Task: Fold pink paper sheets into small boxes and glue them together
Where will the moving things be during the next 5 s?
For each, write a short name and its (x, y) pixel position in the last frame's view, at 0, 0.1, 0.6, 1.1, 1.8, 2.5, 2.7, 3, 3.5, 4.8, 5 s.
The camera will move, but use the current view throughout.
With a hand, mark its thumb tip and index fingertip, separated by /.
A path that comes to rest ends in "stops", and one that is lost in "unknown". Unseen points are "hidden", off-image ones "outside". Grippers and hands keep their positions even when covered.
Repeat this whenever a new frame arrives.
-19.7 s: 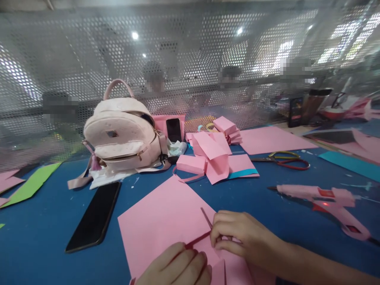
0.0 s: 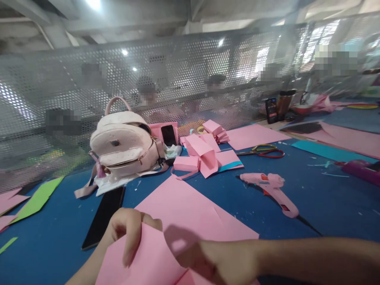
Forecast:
folded pink paper box: (151, 263) (150, 259) (164, 251) (161, 245) (161, 244) (164, 245) (165, 245) (166, 246) (163, 243) stops
thin pink paper strip: hidden hidden (189, 213) (191, 212) hidden hidden hidden hidden hidden (196, 217) (195, 217)
left hand: (119, 248)/(116, 263) (123, 241)/(121, 252) (155, 228)/(153, 237) (157, 222)/(155, 235) (160, 222)/(157, 238) (161, 225)/(160, 239) (163, 224)/(161, 239) (168, 223)/(161, 240) (162, 220)/(159, 234) stops
right hand: outside (192, 281)/(185, 275) (195, 207)/(183, 212) (185, 217)/(185, 220) (183, 227)/(195, 236) (186, 231)/(190, 243) (188, 232)/(189, 243) (193, 233)/(187, 229) (196, 239)/(187, 230) (193, 208)/(185, 209) (190, 210)/(186, 212)

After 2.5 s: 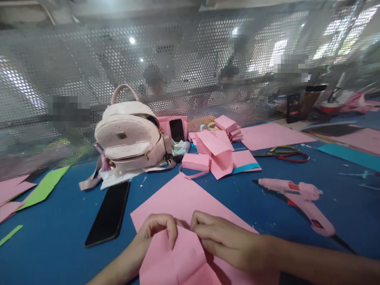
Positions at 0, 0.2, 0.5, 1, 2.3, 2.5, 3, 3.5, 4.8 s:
folded pink paper box: (177, 261) (177, 261) (178, 260) (174, 256) (175, 256) (175, 257) (185, 258) (187, 259) (210, 258)
thin pink paper strip: hidden hidden hidden hidden (208, 224) (208, 225) (209, 230) (202, 223) (187, 210)
left hand: (174, 238)/(170, 251) (176, 236)/(171, 250) (180, 233)/(171, 250) (174, 230)/(169, 243) (175, 227)/(169, 244) (174, 227)/(169, 246) (178, 225)/(172, 245) (178, 226)/(175, 249) (181, 246)/(202, 245)
right hand: (199, 241)/(203, 255) (201, 243)/(202, 256) (206, 244)/(200, 239) (207, 249)/(198, 238) (208, 217)/(199, 217) (205, 219)/(200, 220) (203, 235)/(192, 228) (202, 230)/(199, 219) (200, 213)/(188, 204)

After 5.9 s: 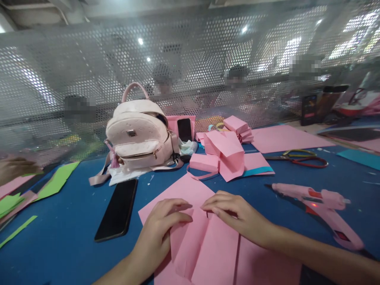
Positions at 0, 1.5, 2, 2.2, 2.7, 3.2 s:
folded pink paper box: (205, 247) (205, 252) (205, 250) (202, 249) (199, 248) (204, 256)
left hand: (170, 224)/(194, 222) (196, 233)/(187, 235) (191, 227)/(186, 231) (190, 225)/(183, 226) (187, 223)/(180, 225) (195, 234)/(188, 235)
right hand: (211, 210)/(201, 215) (215, 217)/(198, 215) (218, 212)/(198, 215) (219, 209)/(199, 212) (219, 210)/(202, 219) (206, 218)/(204, 223)

